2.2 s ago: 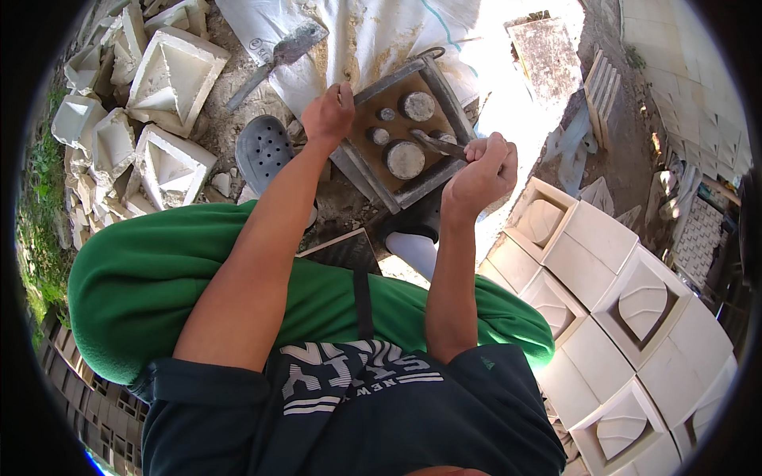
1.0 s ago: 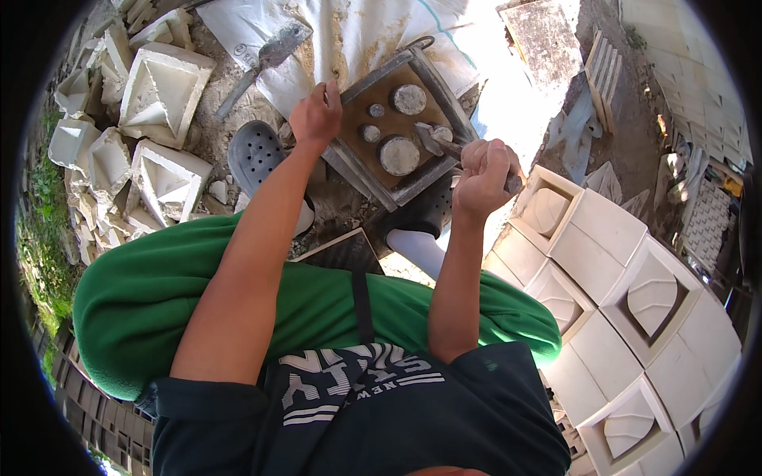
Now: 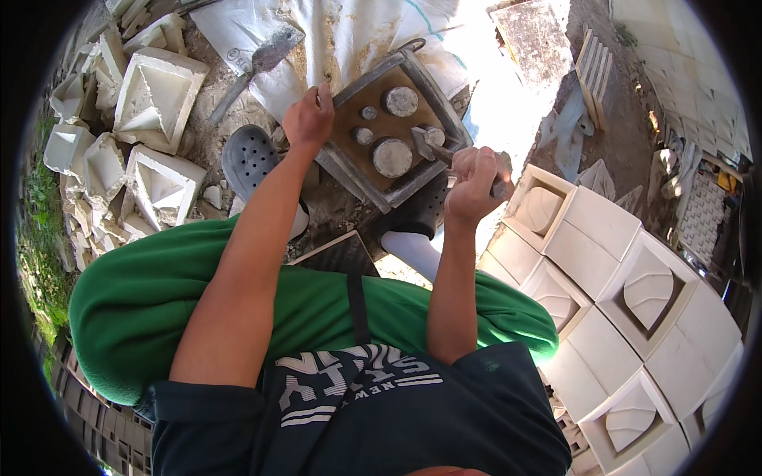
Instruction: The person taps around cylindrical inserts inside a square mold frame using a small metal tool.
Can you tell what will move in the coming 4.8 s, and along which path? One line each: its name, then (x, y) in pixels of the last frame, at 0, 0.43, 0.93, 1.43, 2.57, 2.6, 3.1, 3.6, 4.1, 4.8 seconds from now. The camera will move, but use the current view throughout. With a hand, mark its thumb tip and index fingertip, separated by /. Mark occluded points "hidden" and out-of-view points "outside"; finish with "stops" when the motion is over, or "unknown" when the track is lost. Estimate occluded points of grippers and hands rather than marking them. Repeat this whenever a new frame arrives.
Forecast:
small metal hammer-like tamping tool: (445, 155) (441, 152) (435, 148) (425, 142) (438, 147) (439, 147) (438, 150) (435, 147) (433, 139) (443, 146)
right hand: (480, 148)/(462, 172) (475, 144)/(465, 173) (471, 137)/(463, 167) (455, 129)/(452, 161) (487, 137)/(471, 167) (481, 135)/(466, 165) (486, 142)/(469, 169) (482, 134)/(461, 157) stops

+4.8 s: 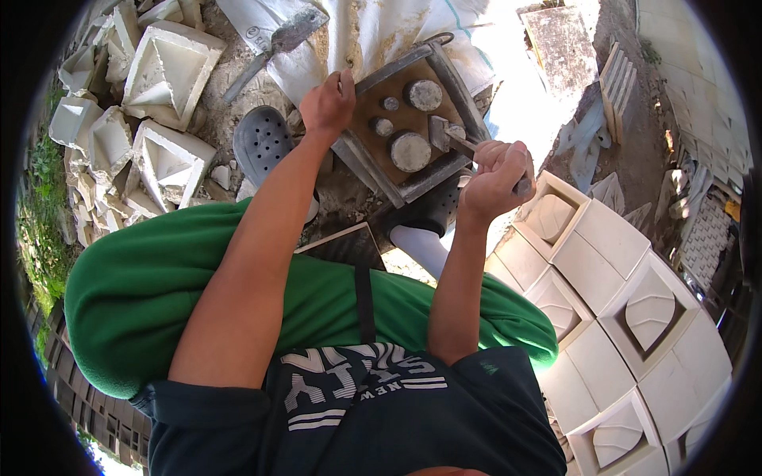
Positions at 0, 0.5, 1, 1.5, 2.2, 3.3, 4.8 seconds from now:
small metal hammer-like tamping tool: (466, 144) (473, 138) (474, 139) (489, 135) (484, 130) (465, 161) (466, 177)
right hand: (509, 136)/(484, 155) (530, 128)/(505, 152) (521, 127)/(495, 145) (539, 118)/(514, 138) (525, 121)/(504, 137) (490, 167)/(483, 186) (504, 171)/(482, 190)

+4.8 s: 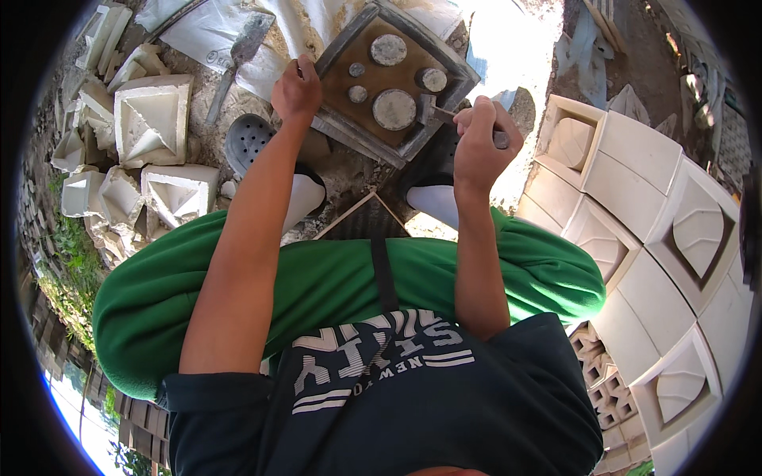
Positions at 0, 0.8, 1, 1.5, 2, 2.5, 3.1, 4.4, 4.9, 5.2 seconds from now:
small metal hammer-like tamping tool: (446, 117) (454, 119) (458, 125) (458, 133) (470, 119) (453, 105) (456, 109) (453, 119) (445, 118) (444, 112)
right hand: (486, 99)/(468, 126) (502, 109)/(483, 136) (499, 118)/(479, 142) (487, 121)/(472, 146) (521, 111)/(502, 146) (505, 97)/(490, 129) (504, 90)/(496, 122) (500, 111)/(494, 145) (479, 113)/(476, 143) (471, 113)/(469, 138)

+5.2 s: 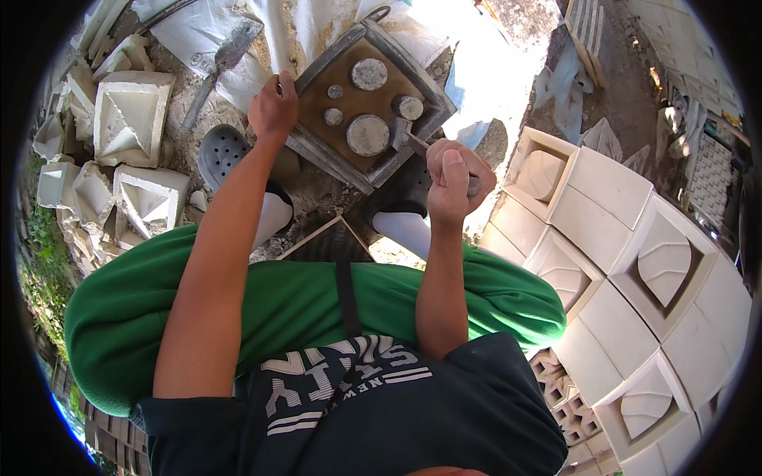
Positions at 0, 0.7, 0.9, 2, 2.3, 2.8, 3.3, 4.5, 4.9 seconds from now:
small metal hammer-like tamping tool: (420, 145) (404, 120) (412, 124) (414, 135) (414, 143) (413, 160) (389, 180) (396, 198) (385, 192)
right hand: (446, 149)/(442, 173) (421, 131)/(438, 154) (432, 144)/(445, 159) (441, 152)/(446, 173) (436, 156)/(437, 181) (450, 160)/(433, 188) (429, 177)/(412, 207) (441, 196)/(423, 219) (421, 189)/(403, 209)

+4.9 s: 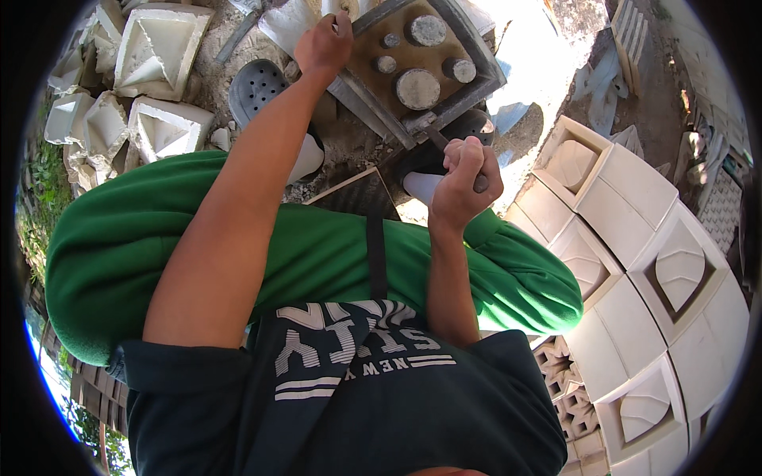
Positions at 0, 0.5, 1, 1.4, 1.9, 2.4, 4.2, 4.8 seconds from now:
small metal hammer-like tamping tool: (439, 140) (438, 139) (438, 137) (427, 131) (429, 134) (422, 126) (423, 138) (426, 140)
right hand: (478, 144)/(456, 160) (471, 142)/(450, 156) (476, 142)/(458, 162) (450, 141)/(440, 145) (463, 155)/(461, 174) (470, 129)/(455, 161) (420, 148)/(422, 173) (406, 149)/(411, 176)

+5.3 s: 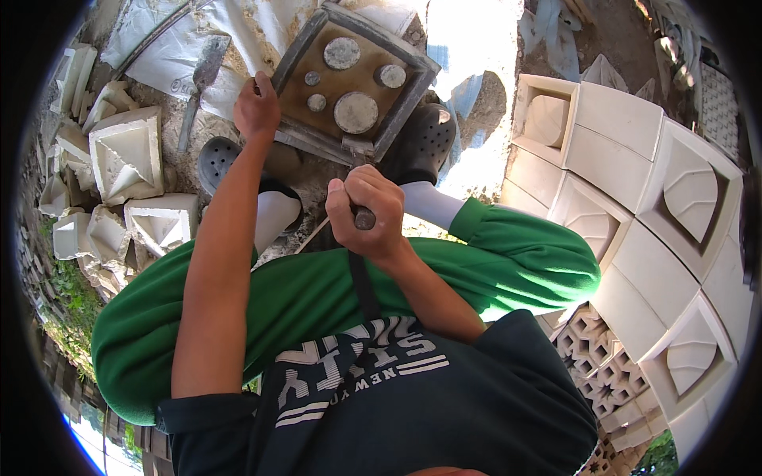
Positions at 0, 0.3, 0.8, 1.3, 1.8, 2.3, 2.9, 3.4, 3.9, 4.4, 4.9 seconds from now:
small metal hammer-like tamping tool: (360, 163) (361, 167) (361, 167) (362, 160) (375, 156) (388, 147) (414, 149) (410, 131) (415, 123) (396, 131) (377, 148)
right hand: (336, 185)/(351, 204) (336, 193)/(354, 211) (334, 198)/(353, 218) (340, 194)/(360, 211) (357, 194)/(377, 207) (370, 189)/(389, 197) (433, 157)/(429, 181) (426, 136)/(418, 148) (433, 107)/(430, 136) (418, 115)/(418, 143) (407, 139)/(416, 169)

